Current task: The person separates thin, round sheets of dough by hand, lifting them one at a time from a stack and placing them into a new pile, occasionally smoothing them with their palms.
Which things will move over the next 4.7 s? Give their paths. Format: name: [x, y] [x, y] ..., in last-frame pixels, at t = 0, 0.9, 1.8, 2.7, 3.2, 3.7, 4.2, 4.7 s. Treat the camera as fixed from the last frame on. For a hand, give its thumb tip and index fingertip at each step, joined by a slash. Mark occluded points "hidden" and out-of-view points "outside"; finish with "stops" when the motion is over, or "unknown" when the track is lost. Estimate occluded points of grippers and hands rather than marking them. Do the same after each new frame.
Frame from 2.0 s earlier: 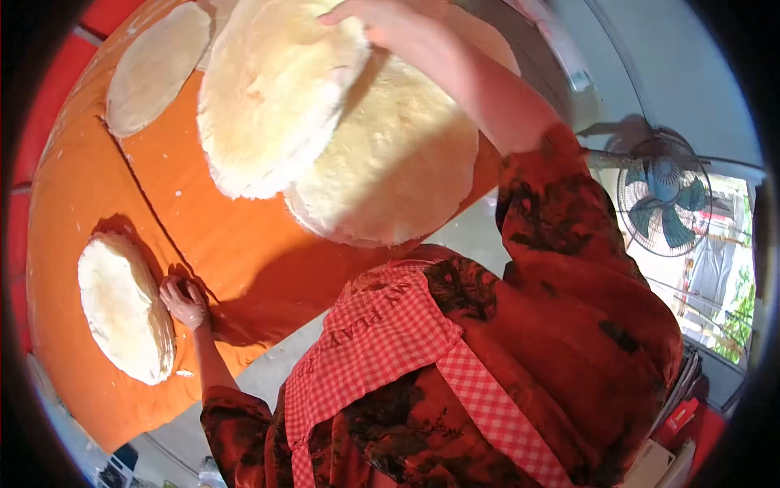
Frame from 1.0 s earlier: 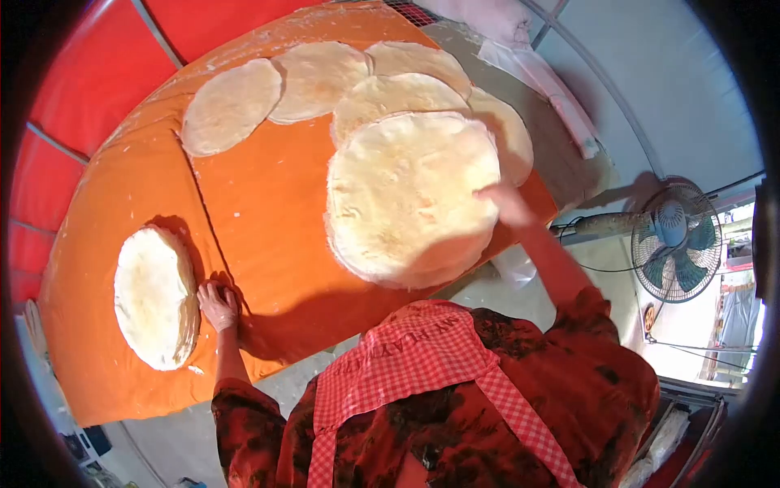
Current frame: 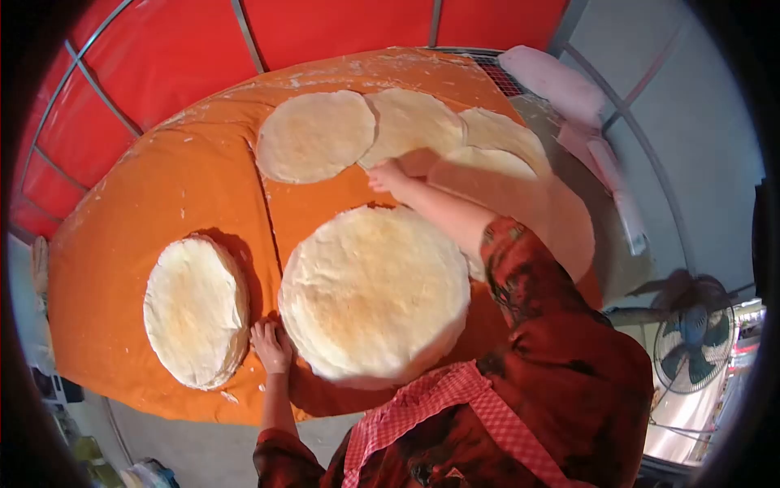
thin round dough sheet: [412, 127] [394, 135] hidden [377, 289] stops
thin round dough sheet: [487, 181] [487, 181] [487, 181] [483, 210] [481, 145] [488, 142] [487, 159] [453, 167]
right hand: [363, 178]/[365, 179] [443, 126]/[446, 115] unknown

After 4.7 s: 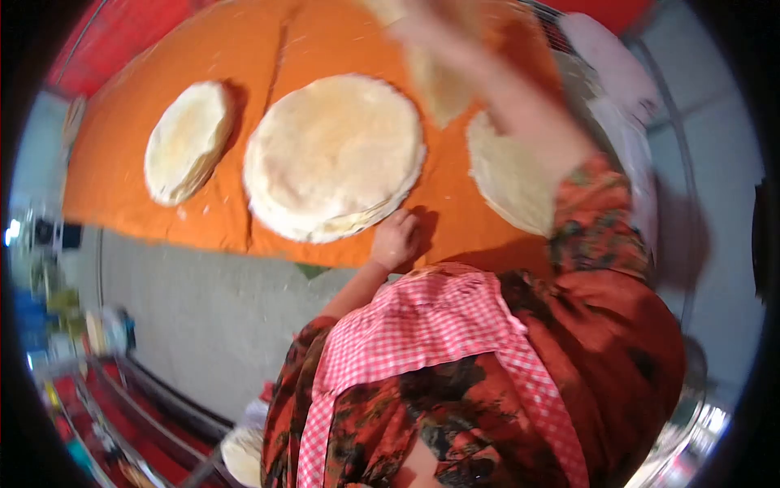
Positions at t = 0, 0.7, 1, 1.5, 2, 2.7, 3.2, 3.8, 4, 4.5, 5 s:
thin round dough sheet: [433, 55] [350, 144] [350, 144] [350, 144] hidden hidden hidden hidden hidden hidden hidden
thin round dough sheet: [514, 173] [524, 165] [528, 167] [442, 28] [329, 141] hidden hidden hidden hidden hidden hidden
bunch of round dough sheets: hidden hidden hidden hidden hidden [305, 128] [320, 129] [343, 88] [324, 125] [331, 123] [328, 14]
left hand: [416, 231]/[415, 226] [417, 241]/[419, 235] [416, 238]/[419, 232] [367, 215]/[371, 206] [280, 197]/[299, 190] [257, 173]/[286, 159] [301, 175]/[305, 166] [280, 173]/[298, 164] [285, 173]/[300, 162] [306, 170]/[310, 167] [295, 173]/[305, 170]
right hand: [409, 164]/[406, 135] [577, 216]/[586, 222] [569, 200]/[570, 194] [437, 58]/[423, 42] [324, 202]/[324, 170] [366, 161]/[345, 150] [306, 175]/[311, 154] [326, 140]/[323, 136] [322, 166]/[325, 162] [298, 163]/[314, 142] [332, 39]/[324, 38]

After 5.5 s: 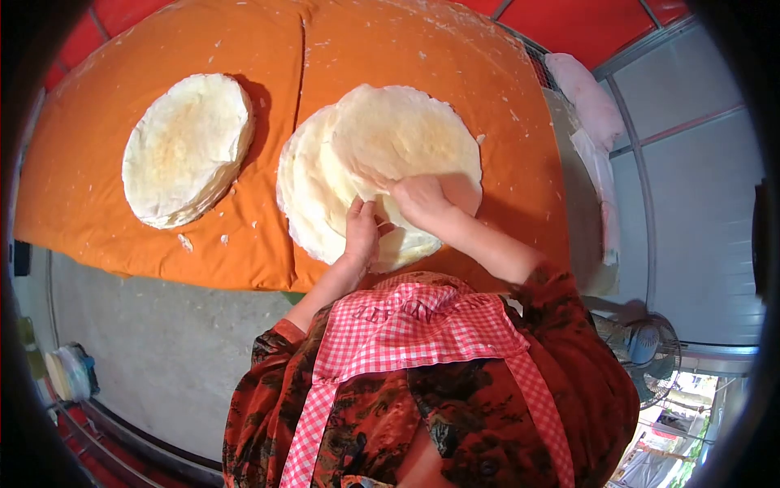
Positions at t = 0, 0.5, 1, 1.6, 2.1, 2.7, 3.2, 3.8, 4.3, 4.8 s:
bunch of round dough sheets: [406, 146] [428, 118] [400, 131] [429, 67] [417, 145] [419, 149] [440, 104] [406, 149] [411, 151] [437, 111]
left hand: [373, 201]/[379, 193] [376, 191]/[362, 174] [348, 178]/[330, 164] [368, 198]/[370, 196] [373, 205]/[379, 201] [373, 198]/[387, 196] [357, 212]/[342, 201] [369, 215]/[360, 208] [365, 204]/[365, 200] [377, 228]/[367, 222]
right hand: [400, 191]/[397, 184] [433, 89]/[425, 96] [388, 171]/[388, 170] [472, 94]/[457, 89] [455, 188]/[446, 181] [432, 219]/[430, 194] [463, 139]/[444, 128] [427, 201]/[415, 189] [427, 215]/[420, 188] [462, 154]/[443, 147]

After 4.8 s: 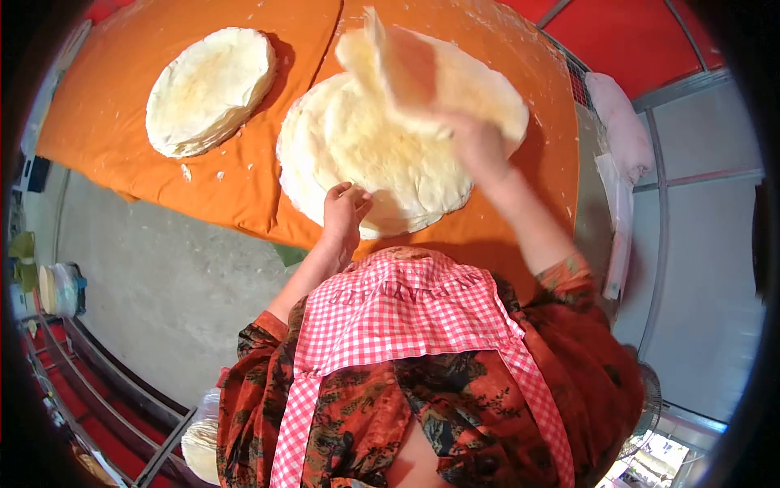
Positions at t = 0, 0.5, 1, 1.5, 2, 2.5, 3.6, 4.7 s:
bunch of round dough sheets: [433, 79] [409, 128] [411, 116] [409, 128] [423, 124] [410, 129] [407, 139] [392, 154]
left hand: [358, 189]/[353, 183] [361, 181]/[361, 173] [372, 186]/[363, 174] [358, 182]/[344, 170] [355, 176]/[349, 171] [369, 149]/[363, 157] [346, 140]/[340, 140] [329, 156]/[324, 149]
right hand: [453, 126]/[434, 116] [410, 200]/[410, 170] [434, 146]/[425, 143] [428, 185]/[414, 177] [431, 168]/[412, 155] [420, 206]/[421, 191] [476, 170]/[468, 163] [471, 151]/[465, 147]

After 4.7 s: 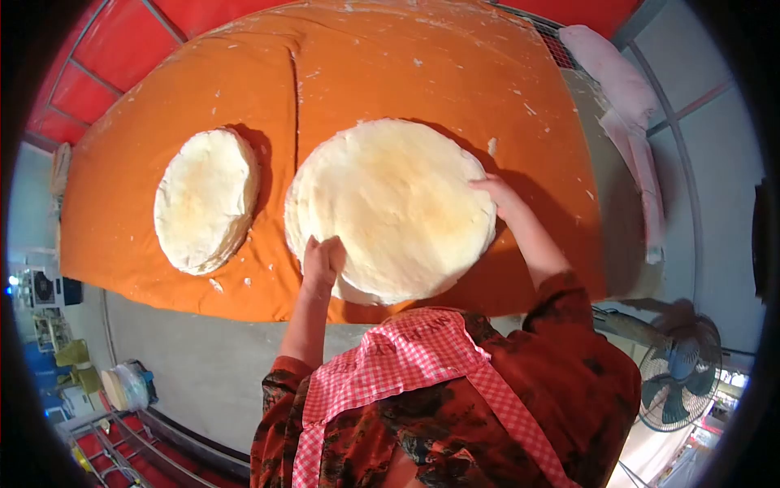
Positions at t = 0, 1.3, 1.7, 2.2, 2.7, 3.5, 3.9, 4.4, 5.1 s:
bunch of round dough sheets: [396, 207] [198, 205] [202, 203] [195, 202] [203, 201] stops
left hand: [336, 238]/[330, 232] [153, 235]/[157, 228] [167, 240]/[167, 234] [156, 243]/[153, 238] [151, 239]/[138, 225] [165, 222]/[153, 205] [174, 218]/[161, 203] [156, 247]/[148, 239] [238, 297]/[237, 291]
right hand: [470, 184]/[463, 179] [225, 159]/[228, 147] [228, 163]/[230, 153] [231, 158]/[237, 141] [195, 149]/[190, 142] [187, 119]/[188, 110] [219, 169]/[214, 149] [200, 276]/[184, 258] [254, 293]/[250, 296]

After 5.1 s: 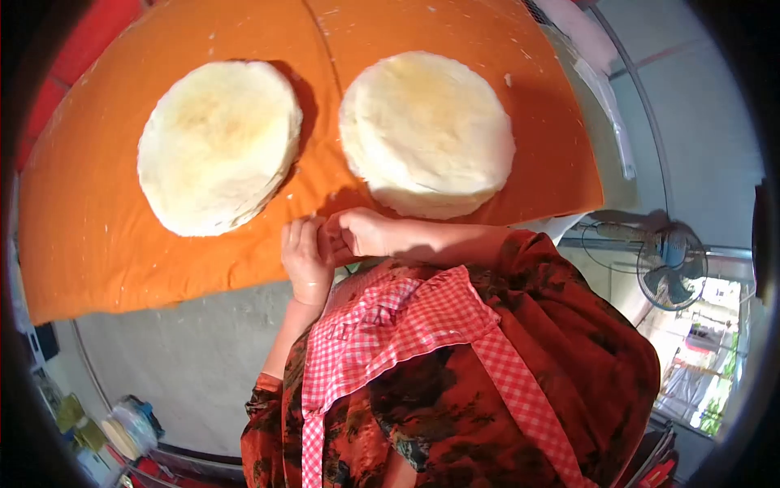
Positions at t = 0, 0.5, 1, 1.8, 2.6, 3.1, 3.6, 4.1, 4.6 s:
bunch of round dough sheets: [425, 131] [425, 131] [424, 126] [430, 117] [442, 58] [430, 108] [426, 115] [410, 41] [428, 112]
left hand: [325, 228]/[324, 220] [429, 149]/[405, 140] [450, 177]/[443, 173] [431, 176]/[421, 173] [424, 173]/[410, 167] [415, 162]/[388, 159] [423, 155]/[419, 156] [405, 175]/[387, 171] [423, 174]/[420, 177]
right hand: [332, 226]/[326, 230] [509, 117]/[498, 102] [466, 183]/[459, 163] [467, 151]/[457, 149] [491, 61]/[476, 63] [464, 142]/[457, 143] [458, 162]/[447, 152] [499, 71]/[479, 70] [466, 152]/[460, 153]

